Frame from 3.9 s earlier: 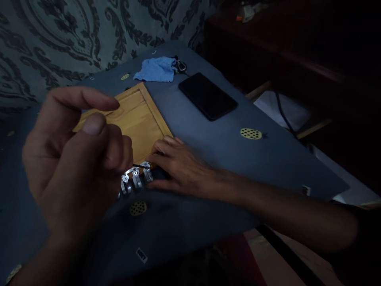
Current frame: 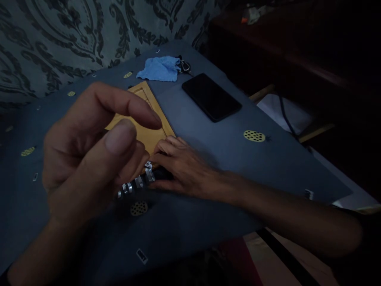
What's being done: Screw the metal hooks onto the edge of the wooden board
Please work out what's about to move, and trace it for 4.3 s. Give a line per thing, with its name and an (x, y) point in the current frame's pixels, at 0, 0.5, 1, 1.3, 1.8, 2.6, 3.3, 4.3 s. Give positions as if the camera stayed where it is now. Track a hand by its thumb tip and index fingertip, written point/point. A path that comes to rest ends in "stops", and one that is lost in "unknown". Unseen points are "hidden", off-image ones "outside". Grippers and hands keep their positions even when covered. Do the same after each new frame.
yellow-handled screwdriver: hidden hidden hidden (128, 167) (134, 168) (138, 167) (144, 168) (136, 169)

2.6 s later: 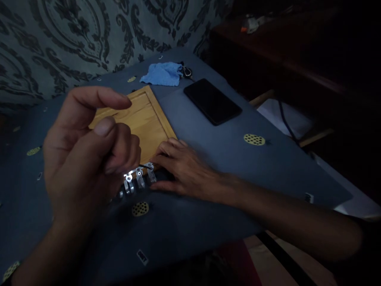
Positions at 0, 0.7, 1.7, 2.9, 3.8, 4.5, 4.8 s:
left hand: (120, 119)/(124, 107) (138, 125)/(155, 108) (112, 115)/(112, 116) (108, 126)/(117, 114) (120, 127)/(128, 118) (117, 112)/(138, 116) (111, 116)/(121, 116)

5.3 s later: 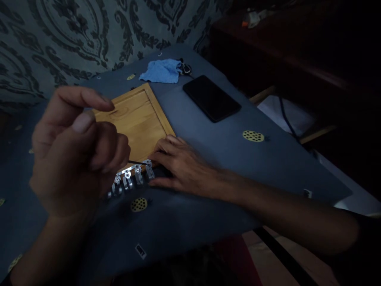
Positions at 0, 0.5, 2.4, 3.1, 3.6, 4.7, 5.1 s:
yellow-handled screwdriver: (133, 162) (136, 161) (118, 156) (125, 160) (127, 163) (139, 160) (134, 160)
left hand: (102, 109)/(105, 110) (107, 116)/(111, 113) (63, 88)/(80, 95) (96, 113)/(108, 119) (101, 117)/(119, 123) (121, 93)/(142, 106) unknown

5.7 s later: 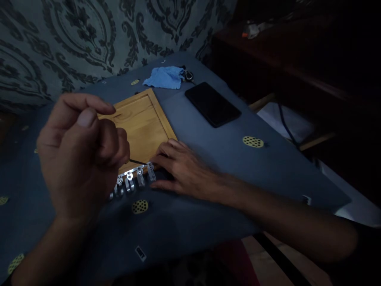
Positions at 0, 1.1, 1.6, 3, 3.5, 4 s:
yellow-handled screwdriver: (133, 161) (140, 164) (145, 164) (125, 157) (127, 159) (140, 166)
left hand: (101, 111)/(108, 115) (112, 115)/(127, 124) (121, 118)/(135, 119) (88, 103)/(106, 113) (90, 109)/(111, 122) (98, 125)/(114, 133)

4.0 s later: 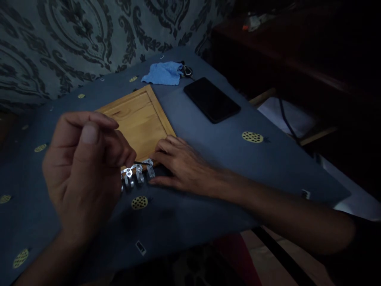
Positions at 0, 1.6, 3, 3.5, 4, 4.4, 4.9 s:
yellow-handled screwdriver: (138, 162) (130, 156) (137, 156) (142, 156) (140, 157) (135, 155) (128, 158)
left hand: (95, 121)/(110, 128) (103, 118)/(95, 102) (110, 122)/(113, 110) (125, 118)/(123, 116) (128, 112)/(132, 109) (138, 95)/(145, 107) (151, 105)/(154, 125)

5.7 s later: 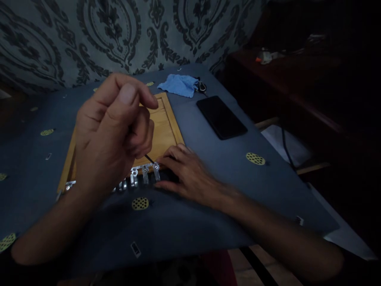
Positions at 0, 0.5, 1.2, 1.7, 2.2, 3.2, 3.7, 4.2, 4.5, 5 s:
yellow-handled screwdriver: (148, 158) (149, 158) (155, 162) (155, 162) (158, 160) (159, 159) (160, 158) (155, 159) stops
left hand: (140, 90)/(153, 108) (144, 105)/(149, 115) (148, 102)/(164, 125) (146, 108)/(161, 123) (163, 119)/(176, 116) (179, 128)/(189, 131) (171, 121)/(184, 128) (155, 99)/(168, 102) (149, 107)/(158, 108) (146, 113)/(154, 110)

